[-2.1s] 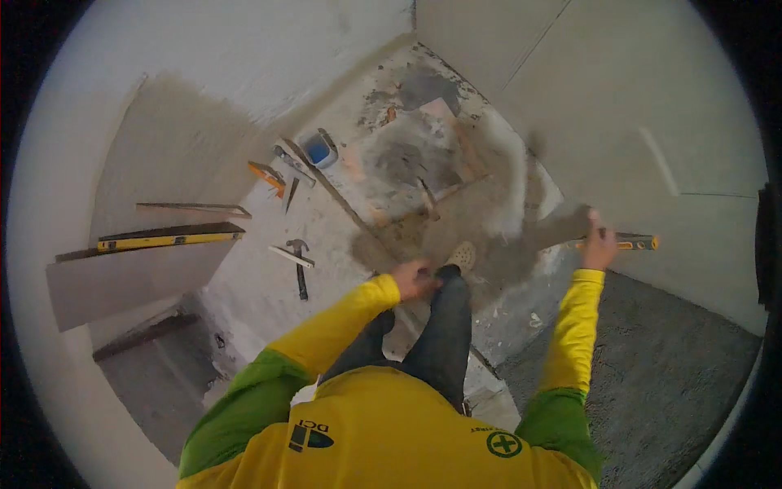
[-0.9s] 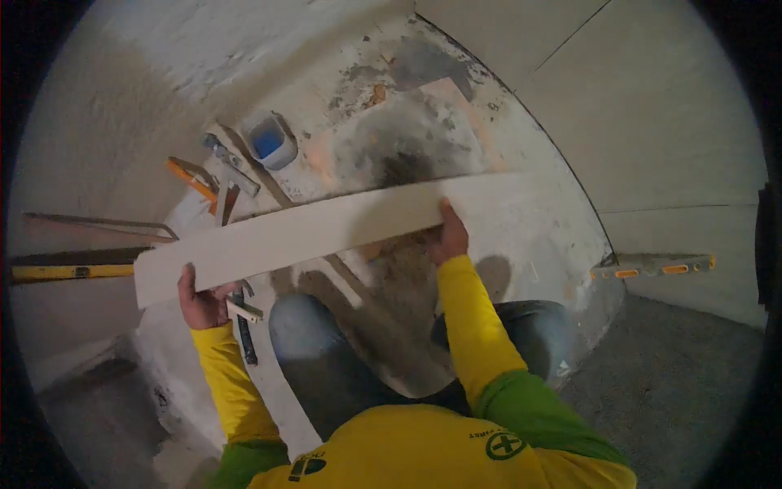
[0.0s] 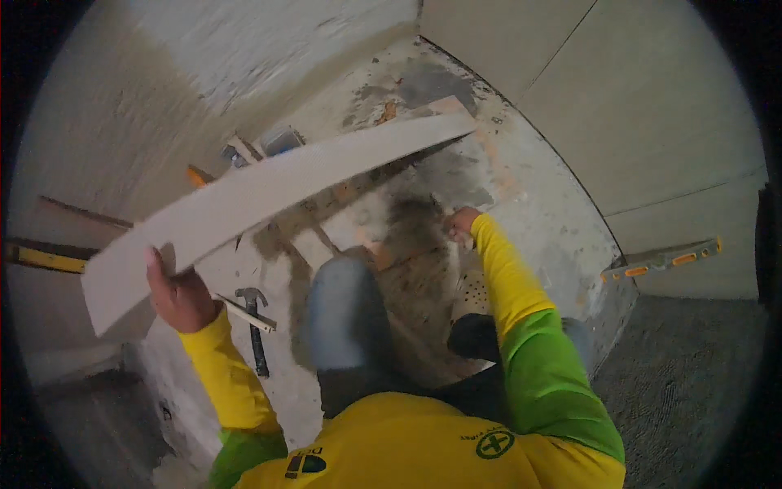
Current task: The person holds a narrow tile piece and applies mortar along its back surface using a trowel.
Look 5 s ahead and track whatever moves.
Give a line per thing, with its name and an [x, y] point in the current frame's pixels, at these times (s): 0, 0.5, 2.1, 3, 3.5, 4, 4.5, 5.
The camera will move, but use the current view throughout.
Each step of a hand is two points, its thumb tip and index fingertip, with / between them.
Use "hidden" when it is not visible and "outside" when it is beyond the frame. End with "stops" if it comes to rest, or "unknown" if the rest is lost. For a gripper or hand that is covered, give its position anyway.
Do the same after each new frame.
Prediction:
long narrow beige tile: [287, 178] [243, 196] [257, 141] [254, 155] [250, 165] [262, 155] [273, 156] [269, 164]
wooden-handled trowel: [450, 220] [429, 221] [453, 185] [449, 224] [454, 222] [446, 219] [397, 202] [453, 202]
left hand: [168, 258]/[153, 243] [132, 249]/[138, 207] [108, 189]/[106, 156] [98, 206]/[115, 168] [108, 221]/[115, 185] [103, 213]/[108, 179] [93, 220]/[109, 182] [111, 236]/[119, 211]
right hand: [448, 233]/[448, 226] [446, 218]/[456, 219] [455, 182]/[459, 190] [458, 233]/[464, 222] [466, 240]/[472, 244] [447, 225]/[438, 232] [388, 220]/[391, 220] [462, 207]/[447, 219]

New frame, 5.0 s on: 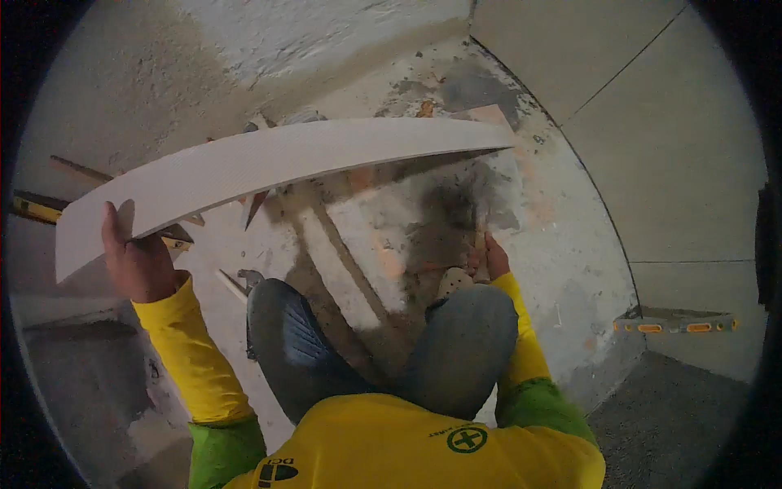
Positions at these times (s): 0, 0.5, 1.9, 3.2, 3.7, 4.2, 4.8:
long narrow beige tile: [281, 154] [331, 184] [314, 203] [313, 206] [313, 177] [317, 184] [324, 184]
wooden-handled trowel: [480, 227] [507, 242] [495, 251] [500, 191] [513, 206] [508, 204] [509, 242]
left hand: [105, 216]/[118, 187] [179, 248]/[188, 240] [168, 280]/[178, 265] [162, 292]/[170, 275] [137, 264]/[144, 247] [143, 273]/[150, 255] [149, 267]/[157, 252]
right hand: [491, 230]/[473, 239] [508, 254]/[514, 256] [512, 288]/[515, 273] [505, 241]/[518, 215] [524, 238]/[528, 218] [534, 225]/[529, 213] [535, 263]/[527, 267]

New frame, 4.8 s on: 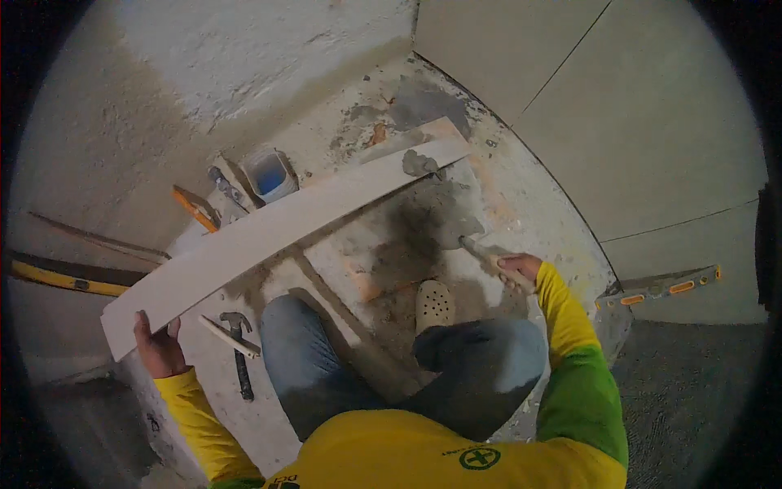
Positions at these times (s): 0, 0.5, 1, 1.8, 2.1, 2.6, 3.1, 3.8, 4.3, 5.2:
long narrow beige tile: [291, 220] [297, 212] [312, 233] [337, 257] [336, 258] [334, 260] [326, 256] [328, 249] [319, 243] [304, 225]
wooden-handled trowel: [474, 248] [465, 192] [482, 206] [474, 189] [466, 197] [491, 207] [474, 210] [467, 232] [473, 190] [476, 222]
left hand: [136, 319]/[141, 304] [126, 325]/[130, 310] [151, 350]/[158, 335] [209, 381]/[221, 365] [209, 381]/[220, 366] [210, 376]/[220, 362] [211, 363]/[217, 351] [210, 358]/[218, 345] [188, 358]/[193, 347] [157, 332]/[160, 320]
right hand: [502, 263]/[496, 268] [475, 234]/[479, 214] [497, 251]/[501, 232] [498, 195]/[495, 201] [494, 204]/[490, 223] [519, 225]/[521, 218] [508, 219]/[502, 209] [506, 242]/[501, 232] [485, 225]/[491, 212] [506, 242]/[500, 225]

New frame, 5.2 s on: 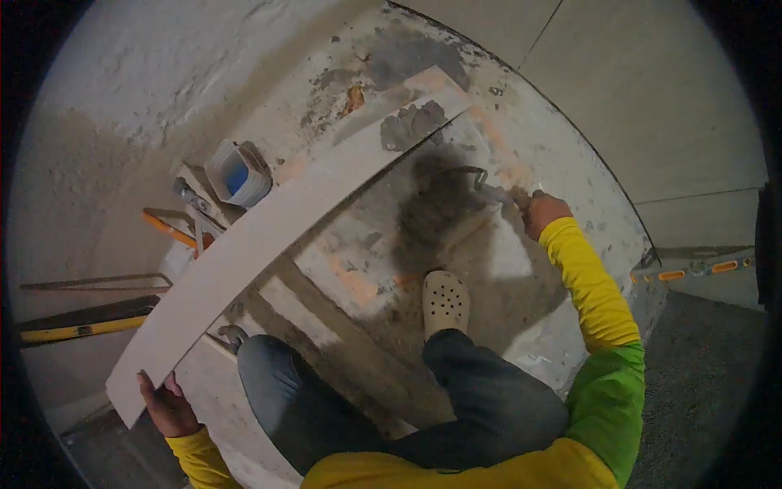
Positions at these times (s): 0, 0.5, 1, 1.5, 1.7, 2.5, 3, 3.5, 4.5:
long narrow beige tile: [275, 224] [277, 221] [277, 214] [272, 224] [275, 225] [291, 228] [291, 232] [303, 256] [299, 267]
wooden-handled trowel: [489, 191] [483, 209] [495, 246] [480, 157] [472, 144] [480, 131] [483, 143] [487, 129] [477, 122]
left hand: [139, 379]/[142, 362] [139, 379]/[141, 362] [136, 374]/[140, 356] [138, 382]/[141, 365] [140, 385]/[142, 367] [161, 386]/[166, 370] [166, 385]/[171, 369] [195, 393]/[204, 377] [208, 395]/[221, 377]
right hand: [530, 215]/[520, 193] [517, 230]/[520, 229] [514, 259]/[503, 257] [493, 201]/[492, 181] [476, 190]/[478, 167] [500, 167]/[497, 141] [495, 191]/[497, 162] [524, 151]/[519, 141] [500, 120]/[508, 129]

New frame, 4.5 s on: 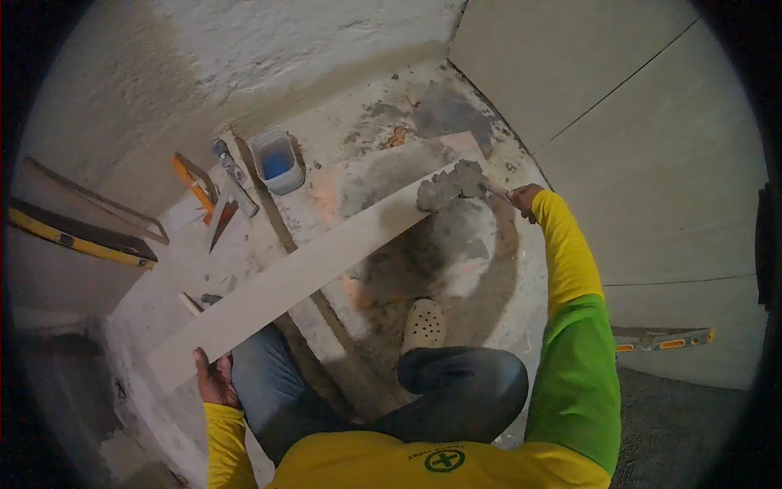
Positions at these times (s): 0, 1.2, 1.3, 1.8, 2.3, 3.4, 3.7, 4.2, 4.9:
wooden-handled trowel: [491, 191] [496, 204] [504, 199] [497, 181] [502, 177] [481, 242] [498, 236] [489, 200] [506, 191]
right hand: [510, 195]/[513, 202] [514, 222]/[519, 214] [522, 215]/[526, 209] [513, 190]/[520, 187] [521, 190]/[518, 204] [503, 247]/[506, 245] [511, 260]/[515, 250] [507, 214]/[502, 219] [526, 201]/[529, 196]

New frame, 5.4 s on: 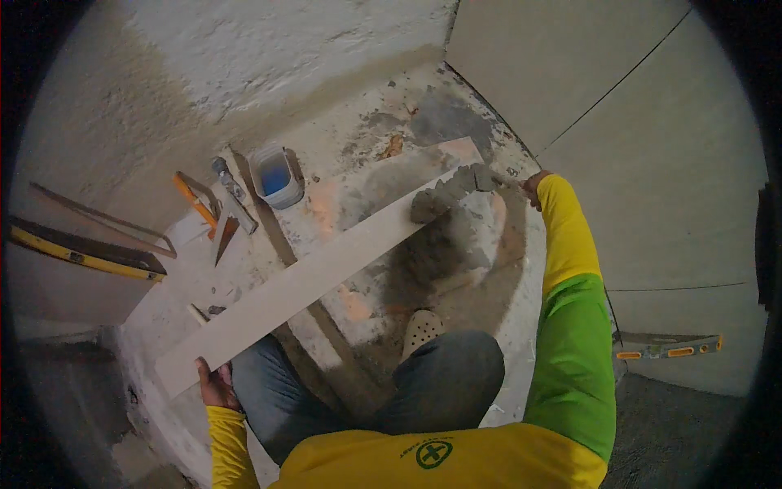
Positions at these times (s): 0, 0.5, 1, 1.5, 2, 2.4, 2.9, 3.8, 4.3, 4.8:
long narrow beige tile: [318, 273] [311, 274] [315, 272] [315, 272] [317, 273] [300, 266] [288, 266] [296, 302] [294, 304] [287, 313]
wooden-handled trowel: [499, 178] [487, 185] [507, 191] [506, 182] [503, 203] [482, 254] [466, 259] [427, 265] [447, 251] [455, 255]
left hand: [197, 360]/[210, 349] [195, 361]/[209, 350] [198, 356]/[211, 345] [197, 359]/[210, 345] [198, 359]/[209, 347] [168, 355]/[179, 340] [146, 354]/[157, 338] [182, 383]/[199, 370] [186, 385]/[202, 371] [188, 386]/[205, 371]
right hand: [520, 186]/[528, 192] [505, 187]/[504, 201] [529, 198]/[524, 211] [532, 191]/[526, 205] [531, 213]/[537, 232] [509, 273]/[511, 264] [480, 270]/[487, 267] [447, 299]/[437, 296] [485, 271]/[487, 269] [472, 251]/[470, 264]

